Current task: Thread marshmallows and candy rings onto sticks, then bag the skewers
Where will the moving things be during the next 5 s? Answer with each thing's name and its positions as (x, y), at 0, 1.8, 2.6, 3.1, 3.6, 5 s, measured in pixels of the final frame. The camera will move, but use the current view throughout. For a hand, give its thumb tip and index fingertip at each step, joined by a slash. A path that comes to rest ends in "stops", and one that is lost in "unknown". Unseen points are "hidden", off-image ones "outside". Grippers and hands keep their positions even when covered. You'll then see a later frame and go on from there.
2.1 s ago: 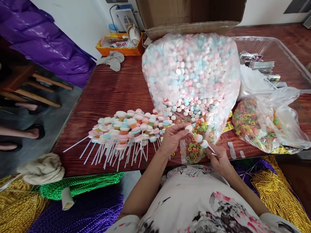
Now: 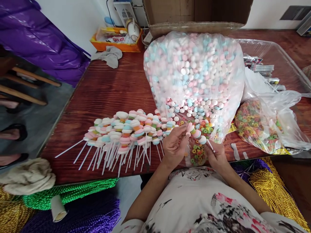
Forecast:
white skewer stick: hidden (233, 135) (233, 131) (232, 134) (220, 134) (192, 139)
white skewer stick: hidden (236, 136) (249, 149) (246, 149) (238, 151) (201, 155)
blue marshmallow: hidden hidden hidden hidden (203, 113) (186, 129)
left hand: (188, 135)/(188, 127) (191, 130)/(195, 132) (198, 108)/(199, 106) (200, 116)/(204, 118) (203, 114)/(204, 108) (186, 128)/(183, 127)
right hand: (204, 148)/(203, 154) (230, 138)/(228, 127) (233, 139)/(231, 134) (231, 140)/(229, 134) (222, 143)/(217, 136) (204, 152)/(195, 140)

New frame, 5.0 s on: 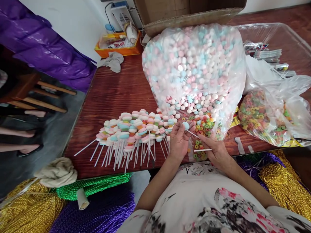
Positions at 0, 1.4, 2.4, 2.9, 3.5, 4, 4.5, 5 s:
white skewer stick: (193, 135) (197, 128) (211, 134) (203, 140) (200, 141) (199, 140) (199, 140) (210, 132)
white skewer stick: (203, 150) (219, 140) (224, 146) (219, 157) (210, 152) (214, 157) (216, 158) (222, 149)
blue marshmallow: (186, 126) (201, 131) (215, 136) (208, 142) (204, 142) (204, 142) (202, 142) (214, 135)
orange candy ring: hidden hidden hidden (193, 135) (195, 139) (192, 137) (198, 139) (212, 133)
left hand: (185, 124)/(183, 124) (196, 137)/(201, 127) (202, 136)/(202, 138) (195, 140)/(192, 140) (196, 145)/(196, 146) (194, 141)/(186, 137) (198, 139)/(197, 133) (212, 135)/(212, 129)
right hand: (206, 147)/(196, 135) (203, 135)/(200, 142) (219, 141)/(217, 147) (214, 147)/(211, 152) (212, 148)/(207, 153) (209, 148)/(204, 149) (207, 148)/(202, 151) (217, 140)/(213, 144)

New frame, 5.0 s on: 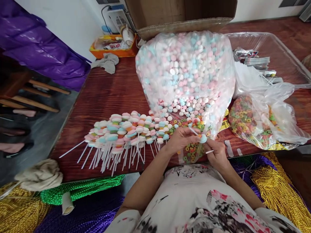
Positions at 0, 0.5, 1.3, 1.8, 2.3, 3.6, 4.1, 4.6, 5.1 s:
white skewer stick: (198, 135) (209, 133) (202, 131) (190, 136) (188, 136) (213, 128) (203, 138) (200, 149) (194, 148)
white skewer stick: (210, 152) (221, 150) (213, 144) (203, 151) (201, 155) (222, 135) (212, 150) (215, 169) (209, 169)
blue marshmallow: (203, 138) (214, 137) (206, 134) (196, 139) (192, 140) (214, 129) (206, 140) (206, 152) (200, 151)
orange candy ring: (200, 137) (211, 134) (203, 131) (192, 137) (189, 137) (211, 127) (203, 138) (201, 150) (195, 149)
white marshmallow: hidden hidden hidden (180, 128) (181, 129) (208, 123) (199, 135) (196, 148) (191, 146)
yellow-green candy ring: hidden hidden hidden hidden hidden hidden hidden (187, 145) (182, 142)
left hand: (199, 139)/(201, 132) (182, 114)/(183, 115) (185, 113)/(188, 115) (182, 133)/(179, 125) (182, 132)/(181, 129) (189, 145)/(192, 142) (185, 151)/(191, 147) (189, 148)/(187, 144) (183, 146)/(181, 142)
right hand: (205, 143)/(202, 147) (215, 143)/(215, 149) (209, 140)/(204, 141) (199, 144)/(198, 151) (194, 146)/(194, 155) (216, 136)/(220, 144) (209, 145)/(208, 151) (209, 156)/(206, 159) (204, 156)/(200, 160)

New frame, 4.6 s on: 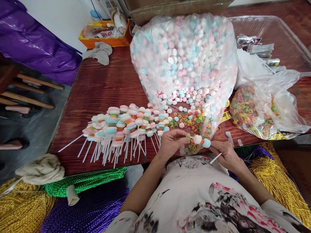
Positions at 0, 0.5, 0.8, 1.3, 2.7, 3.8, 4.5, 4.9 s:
white skewer stick: (201, 140) (195, 139) (194, 137) (193, 136) (212, 118) (202, 124) (199, 128) (193, 131)
white skewer stick: (216, 159) (210, 158) (202, 156) (204, 154) (226, 132) (213, 143) (213, 148) (207, 155)
blue marshmallow: (207, 143) (201, 142) (198, 140) (198, 138) (215, 121) (207, 130) (205, 134) (199, 137)
orange candy ring: (202, 141) (196, 140) (194, 138) (194, 137) hidden (204, 127) (202, 131) (196, 135)
white marshmallow: (197, 139) (192, 138) (190, 135) (190, 134) (211, 116) (202, 124) (199, 128) (193, 132)
yellow-green candy ring: (188, 136) (182, 133) (184, 132) (183, 130) hidden (199, 121) (195, 125) (189, 129)
blue and white marshmallow: hidden hidden hidden hidden hidden hidden (185, 119) (179, 121)
left hand: (190, 139)/(188, 135) (184, 137)/(181, 133) (184, 137)/(186, 134) (182, 131)/(179, 127) (187, 108)/(188, 109) (177, 107)/(181, 108) (186, 123)/(184, 118) (180, 127)/(177, 120)
right hand: (210, 147)/(207, 150) (205, 146)/(202, 150) (203, 145)/(197, 146) (202, 143)/(195, 141) (215, 129)/(215, 136) (209, 135)/(204, 133) (208, 138)/(205, 143) (203, 142)/(199, 145)

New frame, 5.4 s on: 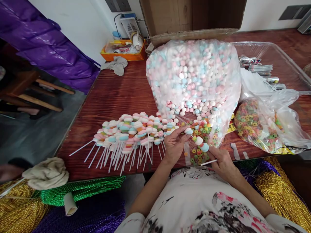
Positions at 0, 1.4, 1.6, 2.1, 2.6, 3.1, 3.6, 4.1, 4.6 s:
white skewer stick: (199, 141) (183, 140) (92, 134) hidden hidden hidden hidden hidden hidden
white skewer stick: (209, 162) (201, 161) (202, 145) (239, 134) (229, 135) (221, 136) (220, 133) (197, 133) (195, 134)
blue marshmallow: (205, 148) (188, 145) hidden hidden hidden hidden hidden hidden hidden
white marshmallow: (199, 141) (185, 137) (99, 136) hidden hidden hidden hidden hidden hidden
blue and white marshmallow: (189, 131) (174, 133) (79, 129) hidden hidden hidden hidden hidden hidden
left hand: (190, 136)/(187, 128) (178, 137)/(179, 129) (98, 134)/(84, 122) (110, 129)/(110, 119) (183, 115)/(186, 115) (182, 119)/(185, 116) (182, 126)/(186, 125) (192, 131)/(189, 123) (188, 130)/(184, 123)
right hand: (209, 153)/(206, 157) (189, 153)/(185, 154) (195, 143)/(189, 132) (227, 135)/(224, 129) unknown

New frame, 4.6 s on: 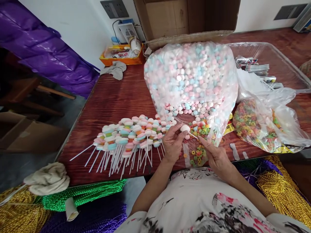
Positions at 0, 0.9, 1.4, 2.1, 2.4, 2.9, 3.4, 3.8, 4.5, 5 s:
white skewer stick: (193, 135) (194, 133) (196, 130) (203, 138) (197, 147) (203, 160) (221, 139) (200, 143) (192, 146) (191, 151)
white marshmallow: (185, 128) (188, 123) (201, 134) (207, 140) (200, 147) (207, 159) (220, 138) (204, 145) (195, 148) (197, 151)
green candy ring: hidden hidden hidden hidden hidden hidden hidden (190, 142) (184, 141) (193, 152)
left hand: (186, 132)/(182, 125) (190, 128)/(189, 120) (199, 138)/(203, 132) (191, 143)/(193, 140) (189, 159)/(190, 160) (191, 164)/(192, 168) (192, 149)/(194, 148) (190, 145)/(190, 141) (184, 144)/(182, 140) (194, 155)/(193, 152)
right hand: (207, 151)/(198, 137) (200, 143)/(193, 134) (202, 141)/(198, 146) (211, 148)/(205, 146) (208, 150)/(201, 147) (208, 164)/(209, 168) (223, 146)/(216, 142) (209, 152)/(205, 154) (201, 155)/(195, 156) (204, 156)/(196, 154)

